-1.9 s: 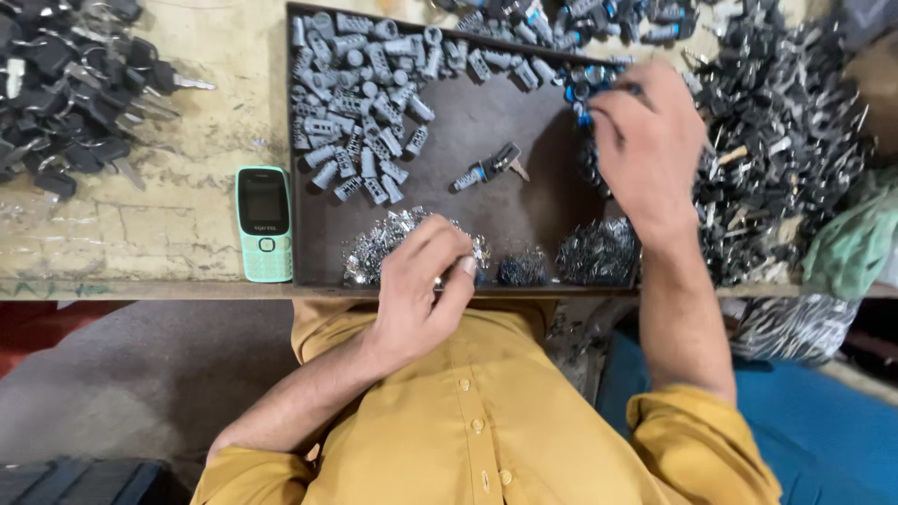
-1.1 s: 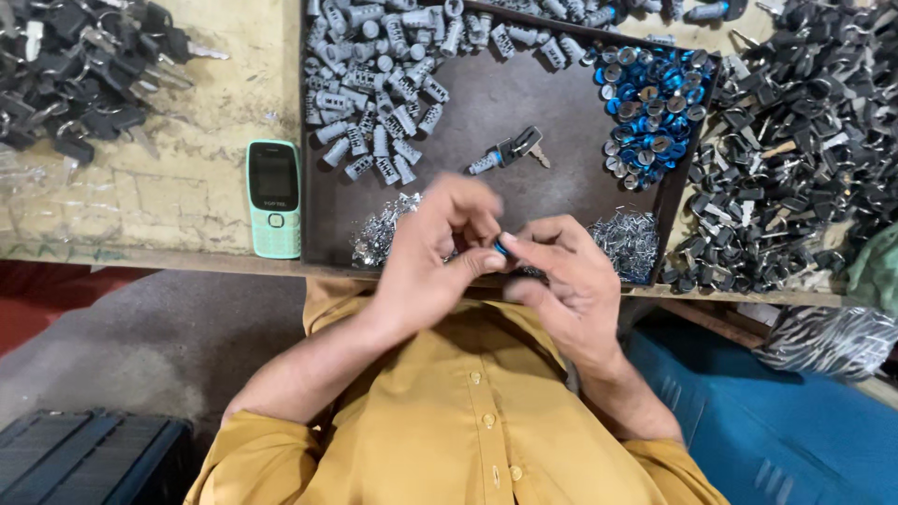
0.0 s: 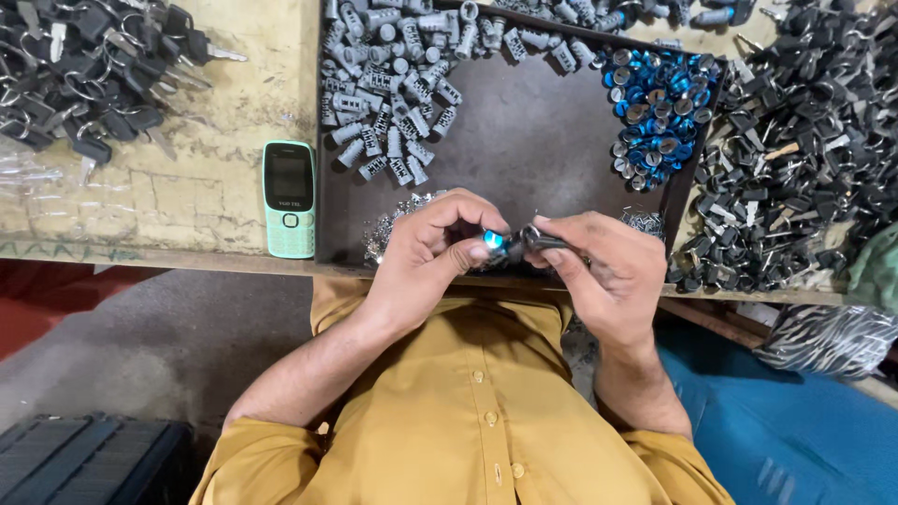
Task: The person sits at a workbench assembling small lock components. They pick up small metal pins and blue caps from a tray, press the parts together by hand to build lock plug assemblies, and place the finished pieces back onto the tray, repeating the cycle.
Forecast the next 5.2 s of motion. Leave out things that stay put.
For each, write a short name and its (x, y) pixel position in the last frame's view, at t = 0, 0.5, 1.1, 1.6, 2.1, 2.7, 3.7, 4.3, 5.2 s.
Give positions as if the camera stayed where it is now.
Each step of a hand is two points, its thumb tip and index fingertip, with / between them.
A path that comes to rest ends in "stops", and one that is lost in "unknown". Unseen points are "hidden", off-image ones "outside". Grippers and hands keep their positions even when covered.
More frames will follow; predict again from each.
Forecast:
pair of black-headed keys on a ring: (540, 240) (534, 238) (533, 261) (531, 241) (533, 240) (535, 240) (586, 279) (564, 280) (537, 270)
blue metal cap: (494, 241) (495, 237) (504, 238) (513, 239) (519, 241) (516, 246) (553, 270) (526, 260) (521, 283)
grey slotted lock plug: (484, 247) (483, 242) (490, 241) (496, 240) (504, 243) (504, 247) hidden hidden hidden
left hand: (488, 247)/(497, 231) (493, 245)/(497, 227) (495, 288)/(517, 261) (508, 254)/(508, 224) (511, 250)/(513, 231) (508, 251)/(513, 229) (538, 257)/(552, 263) (514, 254)/(527, 250) (495, 279)/(516, 272)
right hand: (546, 245)/(539, 220) (539, 250)/(550, 224) (534, 272)/(552, 245) (538, 252)/(543, 225) (541, 250)/(545, 224) (536, 237)/(528, 192) (526, 281)/(557, 254) (530, 268)/(537, 243) (524, 279)/(520, 229)

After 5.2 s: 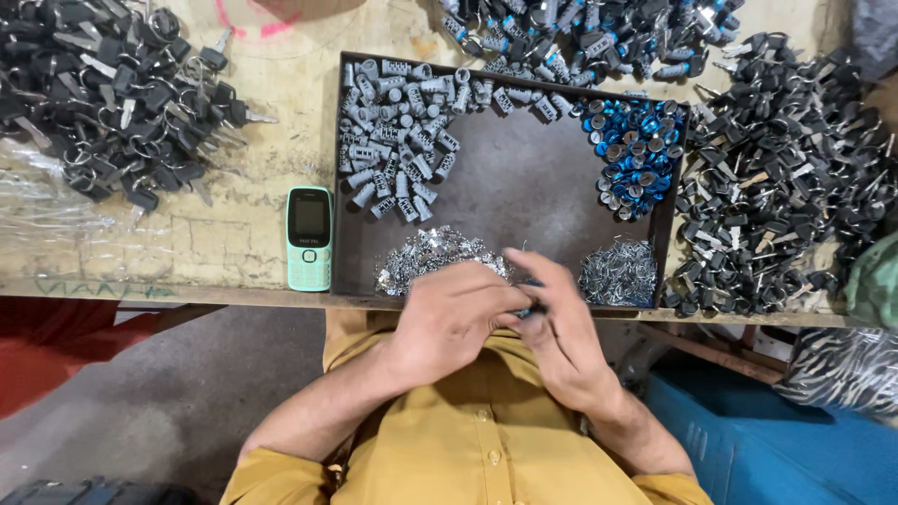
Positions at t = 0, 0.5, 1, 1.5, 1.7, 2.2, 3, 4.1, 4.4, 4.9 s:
left hand: (499, 310)/(518, 300) (452, 280)/(421, 246) (419, 266)/(421, 264) (421, 265)/(426, 261) (417, 270)/(424, 266) (440, 278)/(440, 271) (515, 328)/(511, 322) (510, 300)/(500, 298) (527, 292)/(523, 295) (528, 291)/(520, 293)
right hand: (526, 308)/(519, 262) (554, 280)/(529, 243) (471, 273)/(462, 248) (463, 268)/(456, 250) (467, 256)/(464, 244) (490, 261)/(479, 248) (519, 326)/(536, 314) (555, 247)/(558, 239) (539, 289)/(542, 286) (543, 292)/(546, 287)

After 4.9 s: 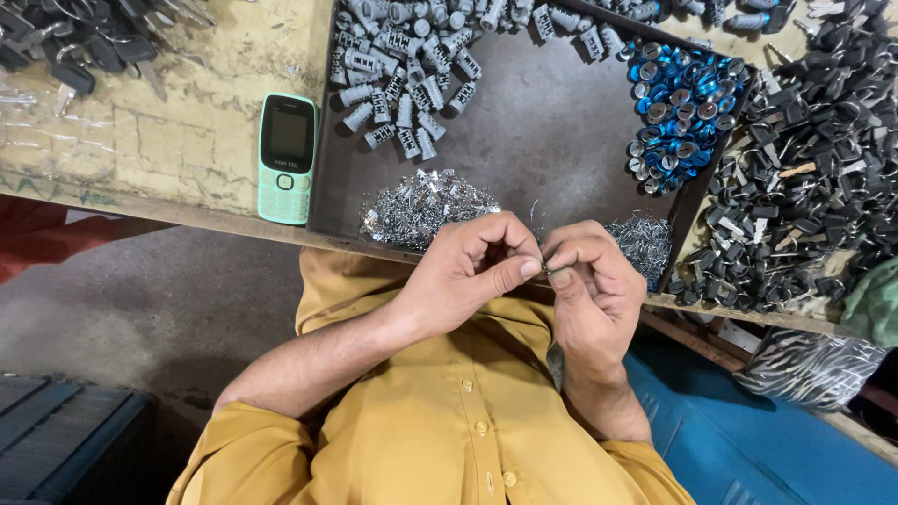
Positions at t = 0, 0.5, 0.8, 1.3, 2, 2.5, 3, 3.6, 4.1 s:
left hand: (535, 267)/(525, 267) (529, 269)/(517, 264) (488, 245)/(478, 248) (490, 248)/(475, 251) (494, 251)/(478, 252) (486, 261)/(479, 261) (484, 259)/(474, 259) (489, 263)/(477, 263) (534, 264)/(531, 274)
right hand: (551, 270)/(554, 264) (549, 267)/(553, 257) (561, 216)/(562, 200) (598, 198)/(603, 191) (693, 263)/(689, 262) (654, 309)/(675, 295) (642, 270)/(654, 251) (664, 254)/(677, 260) (547, 274)/(560, 276)

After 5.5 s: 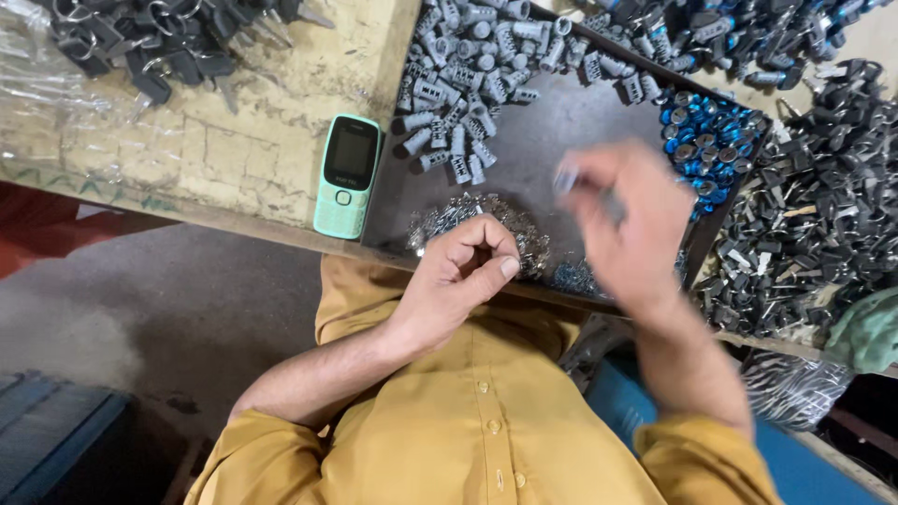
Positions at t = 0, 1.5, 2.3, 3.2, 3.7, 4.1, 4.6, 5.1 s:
grey slotted lock plug: (565, 181) (554, 301) (560, 285) hidden hidden hidden hidden hidden
left hand: (517, 264)/(510, 267) (543, 300)/(524, 298) (547, 282)/(548, 276) (518, 293)/(522, 286) (549, 305)/(550, 297) (553, 313)/(559, 247) (561, 296)/(562, 280) (564, 292)/(562, 275)
right hand: (565, 183)/(568, 168) (562, 296)/(557, 285) (569, 287)/(567, 268) (670, 201)/(677, 200) (567, 301)/(578, 280) (534, 339)/(558, 296) (727, 287)/(774, 267) (788, 276)/(802, 256)

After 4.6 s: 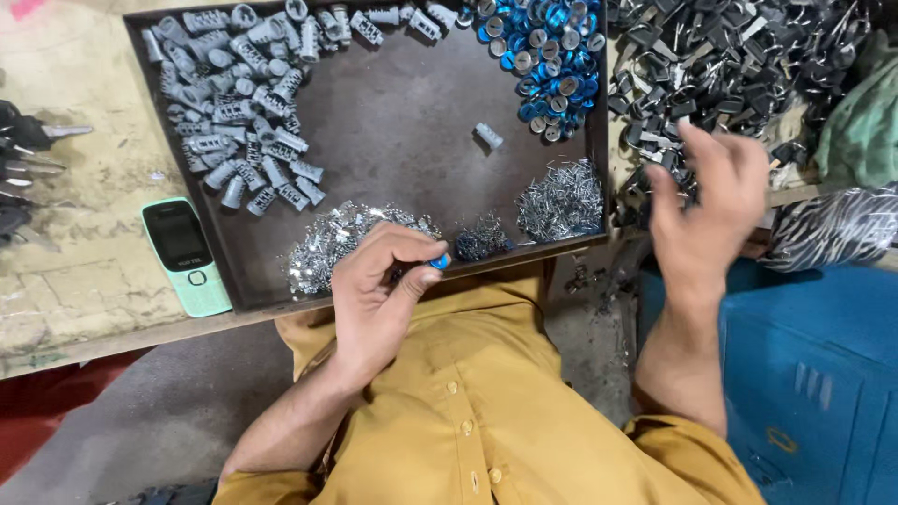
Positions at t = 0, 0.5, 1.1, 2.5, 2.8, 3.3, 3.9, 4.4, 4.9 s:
grey slotted lock plug: hidden hidden hidden (459, 244) (441, 244) (435, 261) (464, 265) (464, 258) (438, 257)
blue metal cap: (439, 261) (440, 254) (438, 248) (471, 240) (455, 241) (447, 258) (474, 265) (474, 257) (456, 256)
pair of black-headed keys on a ring: hidden (683, 122) (703, 96) (489, 231) (485, 229) (487, 233) (503, 235) (503, 232) (482, 258)
left hand: (443, 269)/(439, 252) (444, 263)/(441, 245) (438, 260)/(438, 242) (442, 264)/(435, 234) (419, 256)/(416, 241) (424, 271)/(446, 265) (436, 274)/(456, 272) (423, 273)/(451, 270) (429, 275)/(424, 264)
right hand: (644, 171)/(675, 128) (695, 130)/(704, 100) (726, 112)/(718, 102) (465, 250)/(451, 204) (466, 247)/(440, 216) (426, 300)/(450, 261) (430, 315)/(450, 256) (417, 319)/(449, 258) (456, 276)/(440, 240)

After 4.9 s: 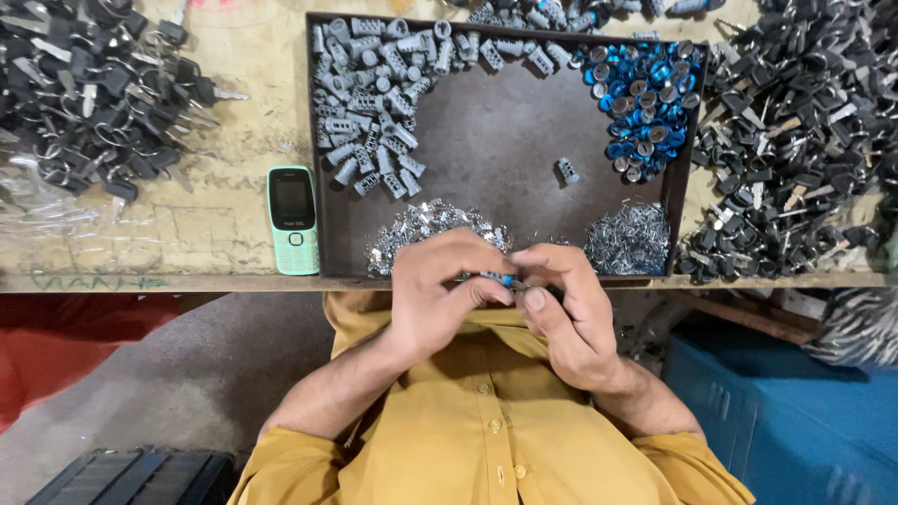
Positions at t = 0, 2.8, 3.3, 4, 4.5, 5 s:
grey slotted lock plug: (488, 278) (507, 105) stops
blue metal cap: (507, 281) (523, 107) stops
pair of black-headed keys on a ring: (533, 286) (552, 107) stops

